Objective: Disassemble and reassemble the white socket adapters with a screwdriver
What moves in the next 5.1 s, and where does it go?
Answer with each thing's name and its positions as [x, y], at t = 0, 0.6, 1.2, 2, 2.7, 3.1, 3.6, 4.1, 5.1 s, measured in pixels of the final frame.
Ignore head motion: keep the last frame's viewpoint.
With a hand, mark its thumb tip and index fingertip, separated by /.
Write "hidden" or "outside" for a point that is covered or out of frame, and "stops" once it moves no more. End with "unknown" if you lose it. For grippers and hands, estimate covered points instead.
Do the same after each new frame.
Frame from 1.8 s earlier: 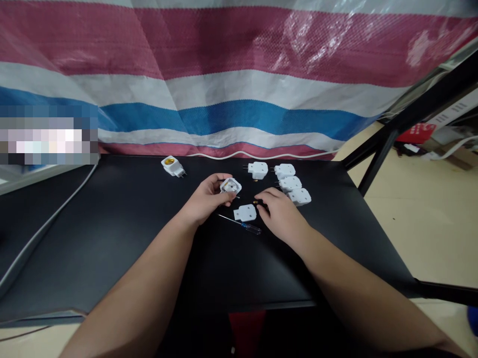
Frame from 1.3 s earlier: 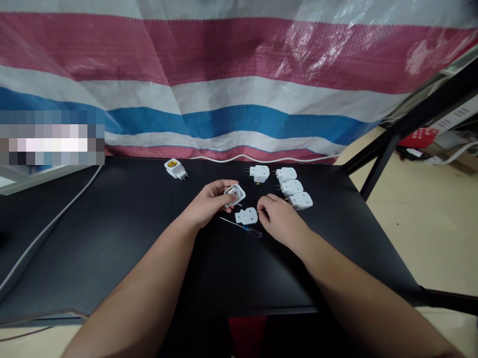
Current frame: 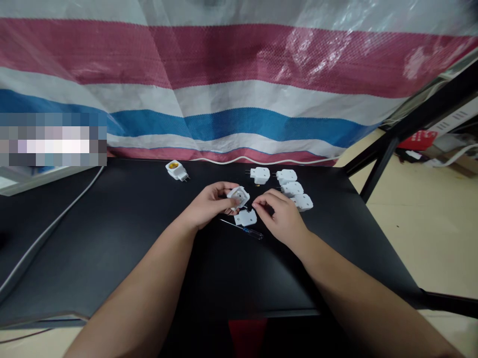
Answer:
white socket adapter body: [239, 197] [235, 192] [236, 192] [237, 195] [246, 204] [249, 205] [248, 203] [250, 203] [242, 197]
left hand: [243, 202]/[242, 188] [239, 194]/[236, 183] [239, 194]/[236, 183] [240, 197]/[239, 185] [250, 213]/[250, 196] [252, 222]/[254, 200] [251, 218]/[252, 197] [251, 218]/[253, 196] [243, 205]/[245, 188]

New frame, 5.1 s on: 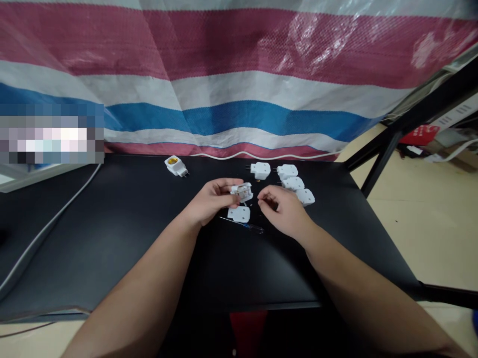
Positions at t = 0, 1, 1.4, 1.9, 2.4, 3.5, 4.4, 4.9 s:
white socket adapter body: [242, 192] [237, 189] [238, 188] [239, 187] [239, 189] [246, 199] [249, 203] [248, 202]
left hand: [243, 201]/[245, 183] [237, 193]/[237, 179] [236, 193]/[237, 179] [236, 194]/[238, 179] [237, 195]/[237, 180] [248, 208]/[249, 191] stops
right hand: [260, 203]/[259, 202] [265, 214]/[260, 212] [261, 212]/[257, 212] [257, 206]/[257, 205] [254, 206]/[248, 205] [253, 199]/[255, 200] [252, 204]/[263, 199] [251, 203]/[262, 199]

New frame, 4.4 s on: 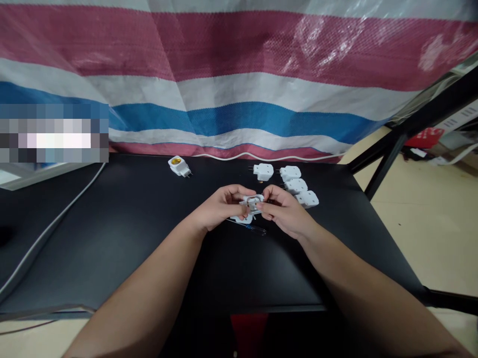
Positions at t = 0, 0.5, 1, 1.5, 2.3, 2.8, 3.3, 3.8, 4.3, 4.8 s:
white socket adapter body: [252, 204] [252, 203] [244, 188] [243, 187] [243, 187] [244, 188] [244, 189] [246, 193] [247, 198] [247, 197]
left hand: [251, 213]/[256, 196] [250, 211]/[254, 195] [241, 194]/[242, 180] [240, 194]/[242, 179] [240, 194]/[241, 179] [241, 195]/[243, 180] [243, 196]/[243, 181] [247, 200]/[246, 186] [248, 203]/[249, 191] [248, 203]/[249, 190]
right hand: [256, 205]/[267, 201] [255, 204]/[265, 200] [251, 205]/[257, 200] [251, 208]/[256, 200] [253, 210]/[260, 205] [252, 210]/[259, 206] [253, 208]/[256, 200] [260, 202]/[254, 195] stops

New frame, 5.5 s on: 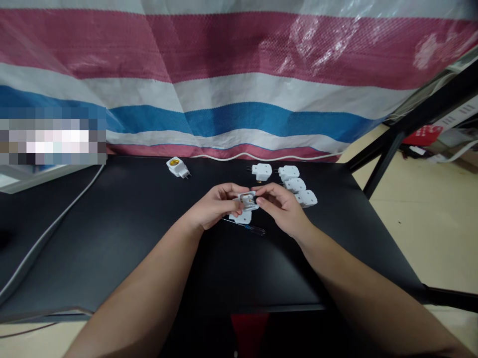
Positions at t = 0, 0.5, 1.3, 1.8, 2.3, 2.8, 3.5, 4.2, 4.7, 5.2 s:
white socket adapter body: [248, 201] [250, 202] [253, 195] [253, 198] [236, 188] [234, 190] [247, 202] [233, 191] [209, 184] [217, 196]
white adapter cover plate: [242, 217] [242, 217] [242, 217] [242, 217] [241, 215] [254, 199] [250, 200] [237, 195] [212, 184] [221, 197]
screwdriver with blue and red handle: [249, 228] [249, 228] [249, 228] [249, 228] [249, 228] [249, 228] [249, 228] [249, 228] [259, 190] [260, 193]
left hand: [247, 208]/[249, 193] [248, 211]/[251, 196] [249, 196]/[244, 192] [249, 196]/[243, 194] [234, 185]/[228, 185] [231, 182]/[226, 185] [246, 197]/[239, 196] [235, 180]/[236, 179] [210, 171]/[218, 168] [227, 182]/[229, 180]
right hand: [256, 199]/[256, 197] [255, 201]/[250, 193] [258, 195]/[260, 189] [255, 198]/[259, 194] [251, 215]/[240, 218] [260, 207]/[255, 202] [256, 208]/[247, 202] [247, 222]/[248, 206] [264, 196]/[261, 198] [261, 199]/[262, 195]

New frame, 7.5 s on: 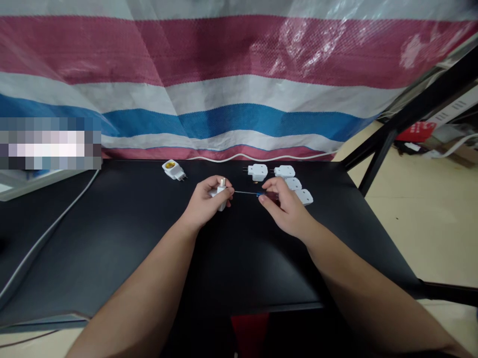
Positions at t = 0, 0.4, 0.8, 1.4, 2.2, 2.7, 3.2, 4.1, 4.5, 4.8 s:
white adapter cover plate: [223, 197] [224, 199] [226, 201] [226, 200] [226, 199] [227, 200] [225, 199] [221, 198] [220, 197] [216, 189]
left hand: [237, 189]/[231, 189] [238, 189]/[232, 189] [231, 179]/[232, 189] [234, 181]/[227, 189] [232, 181]/[225, 188] [233, 183]/[229, 181] [232, 182]/[228, 186] [228, 179]/[226, 183] [226, 177]/[224, 181] [218, 172]/[215, 172]
right hand: [261, 194]/[262, 193] [260, 197]/[265, 197] [260, 196]/[267, 201] [258, 201]/[266, 203] [256, 202]/[262, 205] [255, 198]/[263, 207] [255, 198]/[264, 205] [254, 200]/[262, 206] [255, 198]/[263, 202] [259, 197]/[262, 196]

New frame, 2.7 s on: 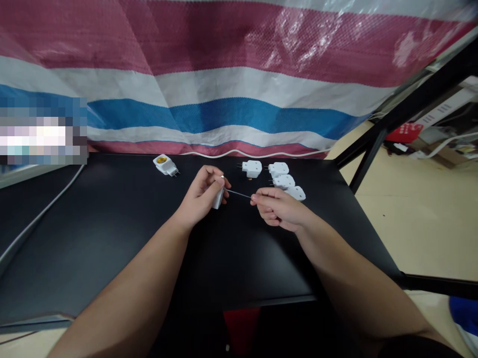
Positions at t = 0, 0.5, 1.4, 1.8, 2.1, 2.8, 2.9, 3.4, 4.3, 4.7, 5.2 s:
white socket adapter body: [218, 195] [216, 195] [212, 193] [211, 193] [207, 185] [207, 187] [208, 187] [214, 189] stops
white adapter cover plate: [220, 197] [218, 196] [214, 194] [213, 194] [209, 186] [209, 189] [210, 189] [217, 192] stops
left hand: [226, 179]/[222, 177] [225, 178]/[221, 183] [221, 176]/[220, 179] [219, 173]/[217, 178] [211, 168]/[208, 168] [213, 175]/[215, 173] [214, 175]/[216, 174] [225, 182]/[221, 179] [227, 187]/[221, 182] stops
right hand: [248, 195]/[256, 204] [248, 195]/[258, 202] [248, 196]/[256, 203] [249, 195]/[256, 199] [253, 193]/[255, 193] [254, 193]/[251, 188] [254, 193]/[251, 188] [254, 189]/[255, 199] [249, 193]/[252, 201] [249, 191]/[252, 207] [249, 189]/[258, 204]

